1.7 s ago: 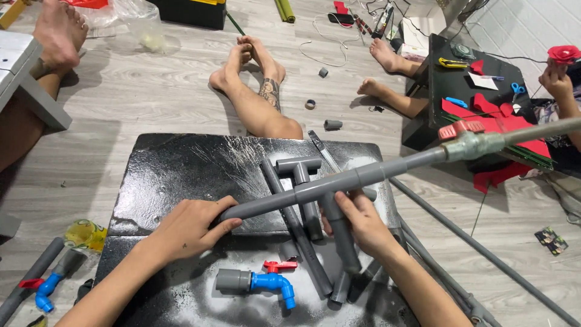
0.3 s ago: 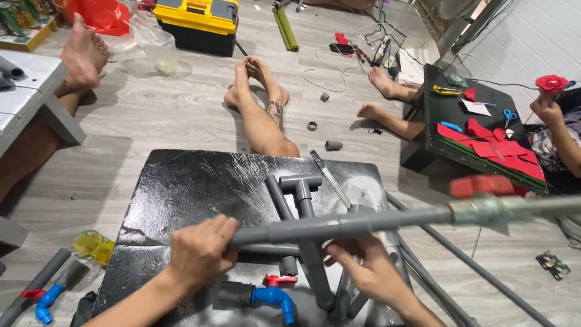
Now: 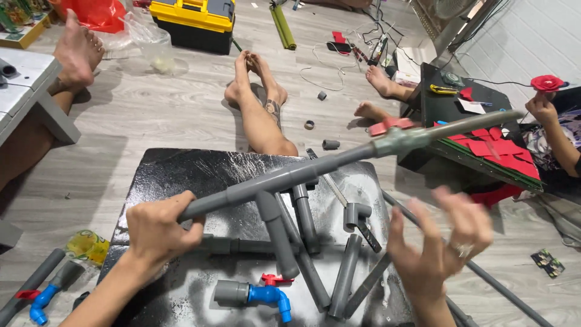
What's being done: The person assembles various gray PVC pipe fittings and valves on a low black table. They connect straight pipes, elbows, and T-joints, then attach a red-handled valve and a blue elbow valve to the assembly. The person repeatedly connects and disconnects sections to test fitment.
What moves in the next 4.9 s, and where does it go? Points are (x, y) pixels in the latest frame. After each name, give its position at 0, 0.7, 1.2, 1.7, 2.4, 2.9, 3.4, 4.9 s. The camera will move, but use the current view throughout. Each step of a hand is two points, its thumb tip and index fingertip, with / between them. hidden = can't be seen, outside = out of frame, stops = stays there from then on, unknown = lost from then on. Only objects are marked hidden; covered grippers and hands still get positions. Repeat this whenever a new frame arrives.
large gray PVC T-pipe assembly: (261, 189) (251, 217) (241, 197) (200, 143) (281, 234) (287, 238) (284, 247) (271, 210)
red-handled ball valve with pipe: (413, 138) (406, 216) (418, 207) (342, 224) (327, 221) stops
left hand: (194, 205)/(190, 215) (198, 192)/(165, 218) (188, 199)/(177, 214) (200, 191)/(198, 206) (207, 218)/(209, 207) (209, 221)/(213, 218) (204, 229)/(189, 236) (277, 225)/(263, 209)
right hand: (399, 203)/(413, 201) (382, 201)/(392, 176) (388, 196)/(428, 169) (332, 228)/(333, 213) (359, 210)/(403, 212) (340, 220)/(351, 220) (340, 214)/(350, 235) (333, 169)/(345, 198)

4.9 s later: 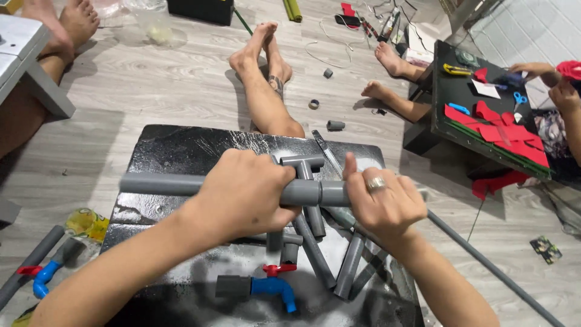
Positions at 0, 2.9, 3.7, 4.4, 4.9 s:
large gray PVC T-pipe assembly: (283, 193) (251, 204) stops
left hand: (288, 209)/(275, 191) (206, 107)/(213, 110) (303, 147)/(309, 152) (339, 257)/(360, 255) (357, 302)/(364, 301)

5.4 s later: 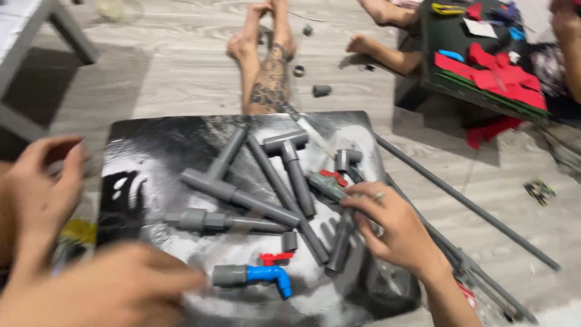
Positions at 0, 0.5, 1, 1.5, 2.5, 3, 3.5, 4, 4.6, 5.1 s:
large gray PVC T-pipe assembly: (227, 190) (227, 190) (227, 190) (217, 202) (232, 213) (252, 178) (278, 162) (368, 150) (270, 180) (264, 185)
gray pipe with hexagonal coupling: (218, 222) (218, 222) (218, 222) (218, 222) (218, 222) (218, 222) (214, 215) (152, 160) (142, 162) (137, 167)
left hand: (161, 255)/(168, 242) (89, 48)/(131, 48) (177, 179)/(184, 161) (201, 233)/(220, 209) (202, 248)/(212, 225) (217, 236)/(204, 191) (205, 221)/(209, 200) (148, 162)/(163, 151) (139, 170)/(155, 145) (152, 182)/(157, 147)
right hand: (358, 222)/(344, 207) (156, 125)/(119, 118) (259, 175)/(254, 163) (262, 241)/(249, 220) (269, 240)/(259, 233) (291, 220)/(284, 217) (323, 208)/(324, 203) (319, 222)/(321, 187) (315, 212)/(308, 189) (309, 213)/(302, 193)

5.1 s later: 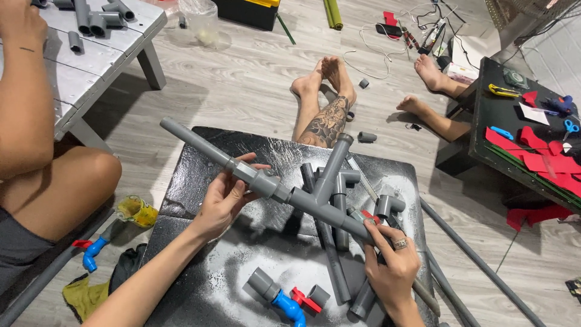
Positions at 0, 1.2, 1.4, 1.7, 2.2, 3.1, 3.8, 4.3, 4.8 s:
large gray PVC T-pipe assembly: (325, 209) (320, 212) (322, 211) (330, 212) (363, 204) (327, 216) (317, 220) (318, 221) (314, 224)
gray pipe with hexagonal coupling: (238, 169) (230, 170) (253, 173) (272, 191) (252, 177) (270, 195) (268, 203) (268, 204) (262, 201)
left hand: (246, 184)/(253, 155) (258, 197)/(246, 157) (261, 198)/(256, 169) (270, 213)/(277, 180) (243, 181)/(247, 162) (258, 193)/(269, 186) (272, 212)/(276, 198) (271, 212)/(277, 201) (270, 223)/(264, 178)
right hand: (368, 243)/(367, 222) (367, 245)/(364, 222) (367, 244)/(365, 221) (373, 247)/(374, 224) (406, 244)/(410, 223) (378, 249)/(375, 224) (365, 249)/(365, 228) (369, 248)/(368, 229) (363, 253)/(364, 240)

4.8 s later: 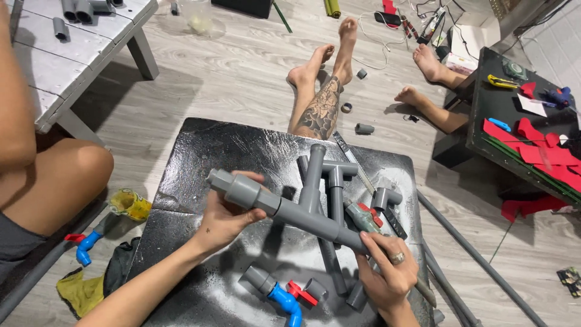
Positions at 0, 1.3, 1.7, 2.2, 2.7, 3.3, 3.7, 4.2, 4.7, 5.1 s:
large gray PVC T-pipe assembly: (311, 219) (322, 206) (379, 175) (389, 179) (328, 191) (297, 212) (292, 219) (277, 234) stops
gray pipe with hexagonal coupling: (258, 197) (245, 167) (224, 163) (268, 204) (278, 220) (293, 220) stops
left hand: (267, 219)/(260, 173) (241, 180)/(235, 152) (228, 171)/(218, 152) (256, 201)/(267, 189) (279, 231)/(283, 206) (274, 216)/(273, 183) (274, 217)/(276, 188) (278, 230)/(285, 207) (281, 239)/(287, 208) (283, 240)/(289, 207)
right hand: (361, 247)/(362, 235) (377, 242)/(375, 220) (384, 230)/(398, 217) (388, 233)/(401, 220) (357, 243)/(364, 223) (350, 253)/(345, 227) (352, 256)/(342, 229) (317, 260)/(327, 241) (320, 261)/(327, 243) (323, 261)/(330, 243)

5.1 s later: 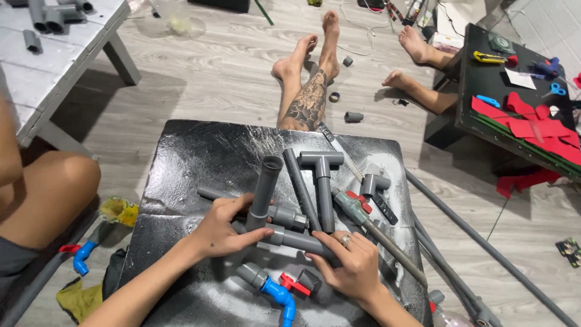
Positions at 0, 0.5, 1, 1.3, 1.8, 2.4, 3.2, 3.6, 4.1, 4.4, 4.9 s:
large gray PVC T-pipe assembly: (265, 229) (271, 236) (278, 249) (282, 254) (276, 248) (274, 244) (241, 188) (253, 182) (261, 189) (273, 195) (280, 216)
small gray T-joint with short pipe: (323, 177) (323, 177) (323, 177) (323, 177) (323, 177) (323, 177) (323, 177) (323, 177) (321, 182) (314, 199) (415, 210)
left hand: (268, 235)/(272, 201) (276, 241)/(271, 193) (277, 253)/(278, 210) (277, 259)/(283, 223) (277, 257)/(280, 227) (277, 253)/(278, 226) (245, 211)/(260, 195) (256, 191)/(250, 158) (273, 203)/(258, 167) (281, 215)/(265, 178) (290, 230)/(282, 199)
right hand: (310, 252)/(316, 234) (318, 252)/(324, 228) (300, 267)/(323, 250) (299, 269)/(318, 258) (300, 262)/(318, 253) (301, 261)/(317, 249) (326, 258)/(325, 245) (325, 230)/(328, 224) (322, 225)/(335, 202) (330, 230)/(320, 217) (364, 222)/(378, 201)

